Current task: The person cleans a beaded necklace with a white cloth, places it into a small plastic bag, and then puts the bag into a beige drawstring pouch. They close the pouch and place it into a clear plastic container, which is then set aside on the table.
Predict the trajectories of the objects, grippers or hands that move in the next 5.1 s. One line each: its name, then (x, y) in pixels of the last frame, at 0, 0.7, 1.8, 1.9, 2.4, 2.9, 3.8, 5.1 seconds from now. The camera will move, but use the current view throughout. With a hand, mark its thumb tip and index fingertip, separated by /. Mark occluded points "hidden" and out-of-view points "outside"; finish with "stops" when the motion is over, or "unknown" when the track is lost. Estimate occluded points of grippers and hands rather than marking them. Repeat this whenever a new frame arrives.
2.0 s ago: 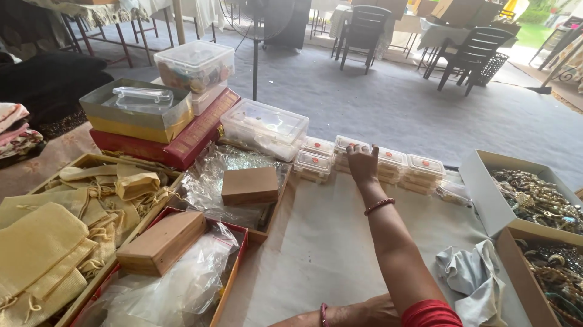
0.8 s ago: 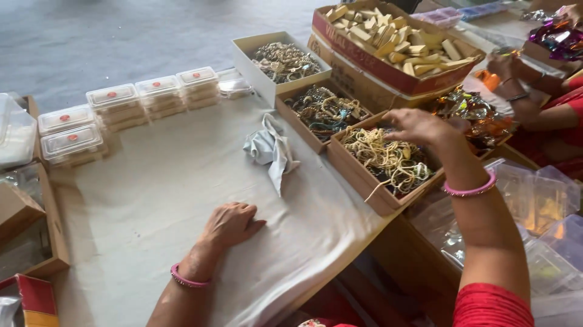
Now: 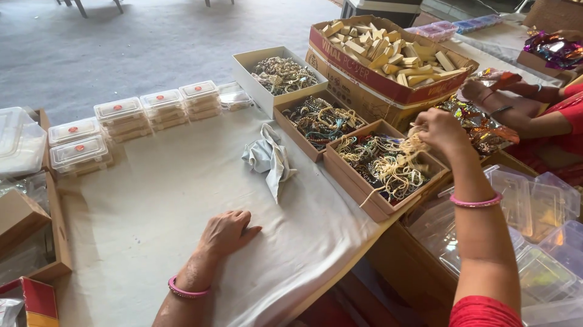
grey-gold beaded necklace: hidden hidden (387, 113) (380, 102) (232, 232) (242, 222) (221, 222) (197, 210)
black and brown beaded strand: hidden hidden hidden hidden hidden hidden (265, 151) (299, 199)
red bead strand: hidden hidden hidden hidden hidden (374, 139) (286, 207) (340, 159)
pale pink bead strand: hidden hidden hidden hidden hidden hidden (310, 186) (352, 157)
bunch of cream bead strands: (404, 159) (388, 168) stops
left hand: (259, 227)/(243, 227) (259, 226)/(242, 227) (257, 225)/(240, 225) (257, 226)/(242, 225) (201, 199)/(204, 195) (231, 226)/(227, 221) (178, 191)/(198, 183) (193, 191)/(191, 187)
right hand: (416, 134)/(415, 130) (377, 146)/(371, 142) (403, 80)/(402, 76) (385, 75)/(386, 70) (299, 166)/(300, 148) (376, 131)/(378, 126) (261, 99)/(259, 96) (360, 129)/(357, 122)

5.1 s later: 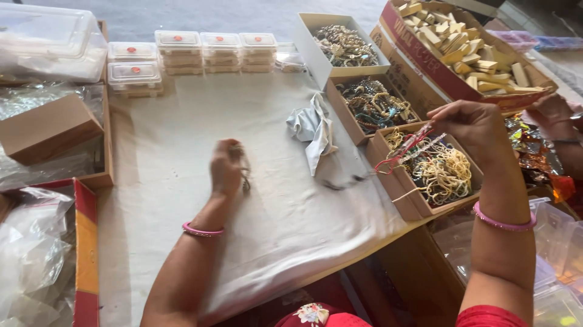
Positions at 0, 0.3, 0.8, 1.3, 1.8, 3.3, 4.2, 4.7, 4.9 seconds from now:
white cloth: (312, 130) (312, 130) (312, 130) (312, 130) (312, 130) (312, 130) (312, 130) (298, 121) (302, 118)
grey-gold beaded necklace: (243, 168) (224, 159) stops
black and brown beaded strand: (344, 183) (386, 188) (280, 188) (276, 190) (271, 189) (280, 186) (274, 184) (248, 168) (245, 168)
red bead strand: (401, 153) (381, 158) (291, 164) (281, 178) (291, 174) (306, 176) (380, 164) (426, 157) (426, 157)
pale pink bead strand: (414, 153) (393, 142) (304, 156) (300, 178) (291, 170) (302, 172) (293, 183) (283, 178) (278, 179)
left hand: (237, 148)/(236, 144) (264, 158)/(265, 147) (292, 154)/(297, 155) (285, 151)/(287, 137) (279, 159)/(285, 125) (297, 159)/(290, 143) (281, 152)/(290, 135) (219, 149)/(208, 134) (215, 151)/(205, 137)
right hand: (433, 125)/(432, 117) (399, 122)/(396, 115) (317, 139)/(313, 134) (290, 156)/(292, 152) (303, 139)/(306, 134) (319, 144)/(315, 139) (405, 131)/(427, 123) (276, 135)/(285, 113) (298, 133)/(296, 120)

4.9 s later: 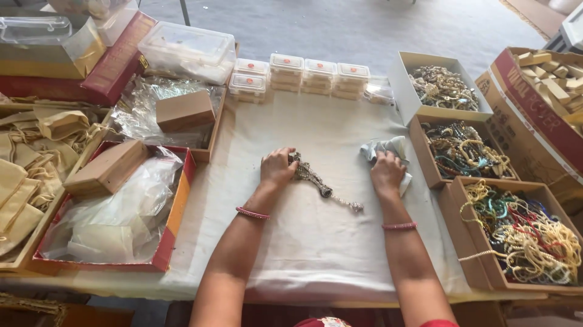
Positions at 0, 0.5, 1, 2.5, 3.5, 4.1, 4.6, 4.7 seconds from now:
white cloth: (386, 153) (393, 169) stops
grey-gold beaded necklace: (303, 169) (303, 174) (305, 176) (306, 173) (308, 172) (311, 173) stops
black and brown beaded strand: (319, 184) (311, 188) (308, 180) (314, 181) (320, 181) (320, 182) stops
pale pink bead strand: (347, 204) (325, 188) (323, 190) (325, 174) (326, 175) (363, 188) stops
left hand: (298, 163)/(293, 148) (315, 168)/(305, 163) (308, 158)/(315, 155) (322, 168)/(319, 170) (325, 163)/(320, 173) (324, 162)/(321, 171) (317, 156)/(316, 164) (319, 157)/(317, 166)
right hand: (377, 166)/(378, 153) (321, 185)/(324, 182) (323, 179)/(320, 176) (328, 173)/(332, 169) (329, 174)/(331, 170) (327, 177)/(326, 176) (320, 181)/(321, 176) (317, 182)/(319, 175)

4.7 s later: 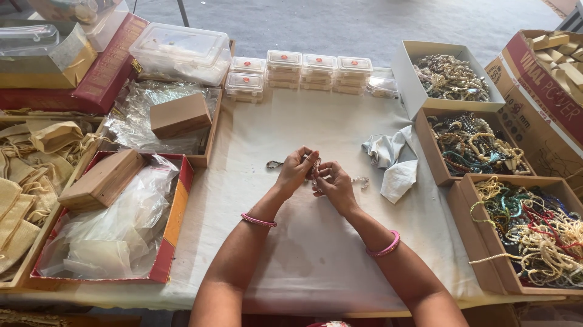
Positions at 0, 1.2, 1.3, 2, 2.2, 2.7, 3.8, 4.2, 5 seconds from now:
white cloth: (392, 162) (392, 162) (392, 162) (392, 162) (392, 162) (392, 162) (338, 137) (338, 136) (310, 149)
grey-gold beaded necklace: (312, 170) (307, 173) (308, 175) (312, 176) (315, 175) (299, 167) (298, 170) (315, 167) (286, 163)
black and brown beaded strand: (315, 179) (320, 182) (319, 183) (316, 176) (321, 176) (301, 169) (298, 175) (312, 174) (293, 170)
pale pink bead strand: (360, 183) (363, 183) (363, 183) (373, 180) (471, 169) hidden hidden hidden hidden
left hand: (316, 151)/(315, 159) (321, 163)/(318, 164) (321, 163)/(317, 164) (316, 162)/(310, 161) (318, 164)/(312, 163) (291, 141)/(286, 126) (304, 159)/(301, 151) (327, 146)/(331, 139) (275, 156)/(275, 149)
right hand: (315, 176)/(318, 169) (328, 167)/(328, 164) (332, 166)/(334, 160) (391, 169)/(390, 161) (505, 141)/(511, 137) (403, 175)/(416, 153) (326, 151)/(326, 138) (332, 157)/(339, 143) (312, 169)/(315, 161)

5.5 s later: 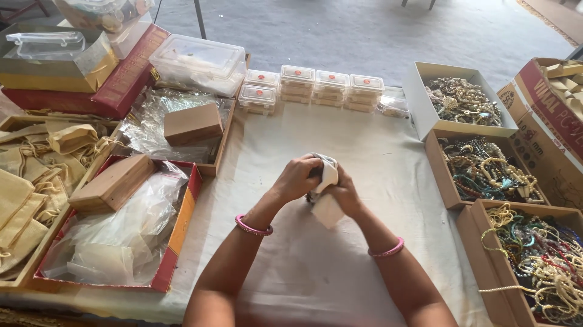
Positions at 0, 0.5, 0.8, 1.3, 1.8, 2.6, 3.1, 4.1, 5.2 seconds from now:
white cloth: (325, 186) (336, 184) (346, 170) (334, 164) (354, 166) (317, 160) (311, 162) (338, 152) (333, 180)
grey-gold beaded necklace: (312, 186) (317, 180) (317, 168) (329, 202) (325, 157) (302, 173) (339, 177) (308, 168) (299, 175)
black and brown beaded strand: (310, 197) (315, 199) (313, 189) (331, 211) (328, 170) (303, 179) (353, 182) (308, 172) (346, 176)
left hand: (318, 175)/(323, 166) (314, 178)/(308, 176) (312, 151)/(307, 162) (337, 190)/(330, 182) (300, 141)/(304, 153) (285, 171)/(284, 167) (299, 181)/(301, 164) (289, 165)/(283, 166) (296, 176)/(289, 173)
right hand: (326, 187)/(325, 164) (334, 183)/(335, 165) (344, 175)/(345, 161) (339, 180)/(342, 167) (362, 168)/(360, 159) (327, 181)/(335, 165) (302, 195)/(302, 172) (335, 175)/(339, 171) (361, 162)/(353, 157)

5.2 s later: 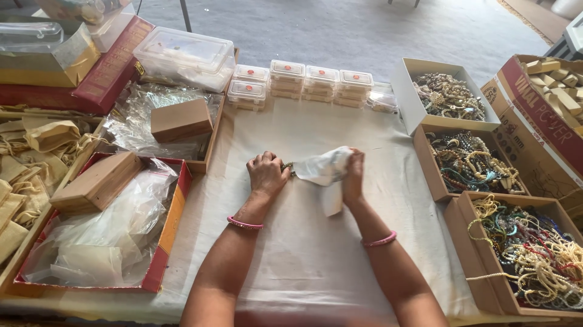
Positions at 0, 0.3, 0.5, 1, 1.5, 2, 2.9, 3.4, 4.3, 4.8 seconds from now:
white cloth: (326, 173) (312, 159) (346, 164) (392, 175) stops
grey-gold beaded necklace: (291, 168) (333, 166) (308, 165) (321, 169) (302, 164) (314, 179) (312, 173) (307, 166) (316, 176) (307, 165)
black and brown beaded strand: (339, 169) (349, 170) (308, 169) (323, 171) (304, 169) (316, 183) (313, 181) (307, 173) (314, 183) (307, 170)
left hand: (288, 169)/(281, 166) (288, 170)/(281, 164) (288, 170)/(282, 166) (311, 167)/(307, 170) (293, 156)/(303, 150) (314, 174)/(316, 176) (309, 169)/(315, 168) (307, 169)/(311, 161) (315, 179)/(314, 180) (304, 175)/(312, 161)
right hand: (353, 155)/(346, 149) (300, 179)/(301, 162) (345, 167)/(341, 154) (328, 180)/(330, 151) (310, 181)/(313, 176) (323, 169)/(324, 170) (319, 174)/(326, 167) (314, 182)/(314, 180) (326, 169)/(333, 167) (313, 182)/(316, 174)

